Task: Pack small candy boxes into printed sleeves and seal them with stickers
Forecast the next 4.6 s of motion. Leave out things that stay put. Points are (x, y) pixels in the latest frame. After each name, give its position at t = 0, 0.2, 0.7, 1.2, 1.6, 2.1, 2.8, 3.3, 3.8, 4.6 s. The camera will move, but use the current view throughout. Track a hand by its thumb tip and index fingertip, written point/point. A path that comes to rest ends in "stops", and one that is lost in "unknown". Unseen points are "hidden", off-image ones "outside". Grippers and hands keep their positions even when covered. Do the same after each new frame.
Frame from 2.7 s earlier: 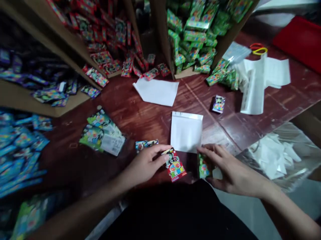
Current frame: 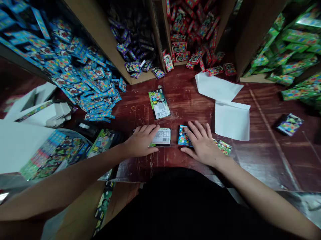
red candy box: (215, 143) (215, 143) (215, 143) (215, 143) (215, 143) hidden hidden hidden hidden (202, 155)
green candy box: (224, 148) (224, 148) (224, 148) (224, 148) (224, 148) (224, 148) (224, 148) (224, 148) (224, 148) (212, 157)
blue candy box: (184, 135) (186, 129) (186, 134) (179, 145) (182, 145) (180, 146) hidden hidden hidden hidden
purple candy box: (198, 132) (199, 131) (196, 139) (187, 148) (191, 147) (189, 145) (186, 145) (188, 144) (189, 145) hidden
green printed sleeve: (155, 137) (158, 139) (153, 145) (157, 148) (159, 146) (162, 146) (164, 146) (165, 144) (169, 145) (176, 150)
left hand: (157, 148)/(161, 128) (158, 149)/(160, 129) (158, 156)/(153, 135) (162, 159)/(160, 136) (163, 156)/(164, 134) (165, 158)/(167, 134) (170, 159)/(173, 134) (172, 157)/(174, 132) (174, 158)/(176, 133) (184, 165)/(188, 139)
right hand: (182, 148)/(183, 128) (172, 151)/(175, 139) (186, 153)/(188, 125) (181, 156)/(178, 135) (184, 155)/(183, 132) (189, 165)/(183, 130) (192, 157)/(185, 131) (192, 157)/(189, 131) (195, 160)/(193, 131) (202, 168)/(200, 148)

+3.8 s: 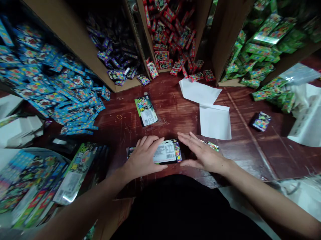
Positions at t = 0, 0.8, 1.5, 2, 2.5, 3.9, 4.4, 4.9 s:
green candy box: (213, 147) (199, 161) (191, 141) (193, 128) (202, 130) hidden hidden hidden
green printed sleeve: (159, 153) (166, 157) (166, 150) (173, 149) (177, 153) (171, 152) (174, 153) (175, 152)
left hand: (164, 166)/(164, 139) (174, 172)/(176, 145) (176, 159)/(171, 135) (186, 156)/(173, 130) (181, 134)/(182, 133) (164, 131)/(167, 130) (171, 130)/(171, 131) (172, 132)/(173, 131)
right hand: (184, 166)/(179, 137) (192, 173)/(188, 152) (194, 147)/(196, 135) (194, 132)/(194, 111) (195, 129)/(189, 125) (181, 134)/(180, 132) (181, 130)/(181, 132) (186, 134)/(183, 134)

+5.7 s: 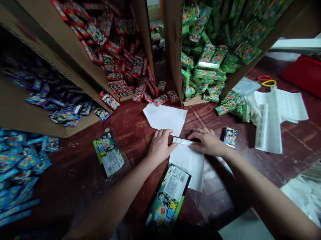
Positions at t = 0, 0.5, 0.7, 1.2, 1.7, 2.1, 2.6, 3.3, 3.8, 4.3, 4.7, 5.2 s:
green printed sleeve: (169, 197) (169, 197) (169, 197) (161, 214) (155, 223) (152, 227) (138, 219) outside outside outside outside outside
left hand: (175, 143)/(173, 134) (178, 144)/(176, 133) (179, 155)/(178, 144) (164, 188)/(164, 176) (154, 199)/(154, 190) (154, 199)/(155, 190) (131, 197)/(124, 183) (155, 231)/(148, 192) (135, 215)/(129, 194) (140, 213)/(142, 205) (146, 211)/(148, 203) (147, 214)/(149, 207)
right hand: (190, 146)/(188, 139) (183, 145)/(184, 144) (196, 148)/(193, 142) (177, 183)/(184, 151) (162, 192)/(164, 155) (159, 194)/(156, 157) (162, 198)/(171, 164) (158, 222)/(156, 181) (160, 222)/(170, 179) (164, 209)/(165, 174) (168, 208)/(176, 167) (163, 207)/(173, 160)

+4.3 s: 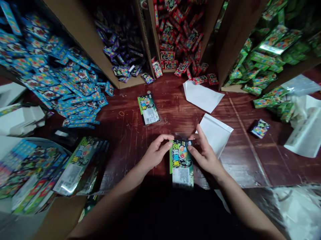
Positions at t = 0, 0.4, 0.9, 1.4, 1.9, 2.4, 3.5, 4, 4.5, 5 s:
green printed sleeve: (182, 163) (184, 164) (183, 165) (186, 167) (181, 161) (82, 161) (73, 169) stops
green printed sleeve: (148, 109) (148, 109) (148, 109) (148, 109) (148, 109) (146, 110) (157, 153) (156, 149) (158, 136) (153, 134)
left hand: (173, 143)/(173, 141) (179, 142)/(179, 140) (180, 142)/(181, 141) (183, 147)/(183, 144) (171, 155)/(165, 134) (84, 167)/(66, 153) (160, 151)/(163, 148) (154, 151)/(157, 146) (140, 124)/(141, 123) (108, 91)/(102, 87)
right hand: (190, 147)/(197, 126) (197, 144)/(209, 122) (195, 140)/(207, 118) (190, 147)/(190, 144) (179, 139)/(175, 134) (137, 140)/(137, 118) (161, 138)/(160, 130) (164, 134)/(162, 131) (158, 124)/(160, 127) (145, 80)/(138, 75)

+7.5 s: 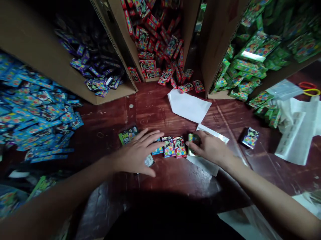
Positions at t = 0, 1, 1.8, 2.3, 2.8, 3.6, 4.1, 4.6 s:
green printed sleeve: (134, 143) (137, 180) (143, 178) (140, 174) (145, 182) (150, 176) stops
purple candy box: (169, 147) (169, 147) (169, 147) (162, 177) (171, 194) hidden hidden hidden
red candy box: (180, 147) (180, 147) (180, 147) (173, 179) (186, 191) (171, 180) (170, 177) hidden
left hand: (154, 175)/(166, 145) (132, 196)/(127, 175) (140, 197)/(136, 171) (138, 193)/(135, 167) (139, 206)/(141, 174) (146, 197)/(147, 169) (149, 194)/(149, 167) (147, 193)/(144, 171)
right hand: (190, 143)/(195, 135) (156, 162)/(151, 141) (157, 213)/(159, 162) (170, 188)/(160, 166) (183, 207)/(169, 183) (177, 193)/(168, 170) (171, 195)/(167, 167) (200, 151)/(190, 144)

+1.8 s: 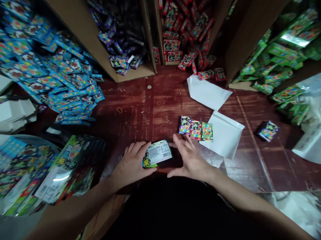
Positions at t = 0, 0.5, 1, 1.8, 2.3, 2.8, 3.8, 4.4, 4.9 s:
green printed sleeve: (153, 155) (152, 150) (157, 159) (161, 154) (164, 154) (163, 154) (179, 145) (180, 142) (179, 146)
purple candy box: (185, 125) (176, 149) (186, 163) hidden hidden hidden hidden hidden hidden
red candy box: (196, 129) (186, 153) (199, 163) (184, 155) (183, 152) hidden hidden hidden hidden
left hand: (153, 166)/(151, 144) (151, 162)/(150, 139) (153, 171)/(156, 145) (158, 167)/(161, 143) (160, 165)/(163, 142) (159, 164)/(159, 144) (178, 141)/(173, 131) (177, 143)/(170, 130) (173, 132)/(173, 132)
right hand: (170, 177)/(177, 134) (183, 160)/(175, 141) (195, 176)/(184, 154) (188, 166)/(181, 146) (183, 167)/(181, 143) (214, 135)/(204, 127) (181, 127)/(176, 119) (190, 134)/(191, 129) (190, 138)/(190, 134)

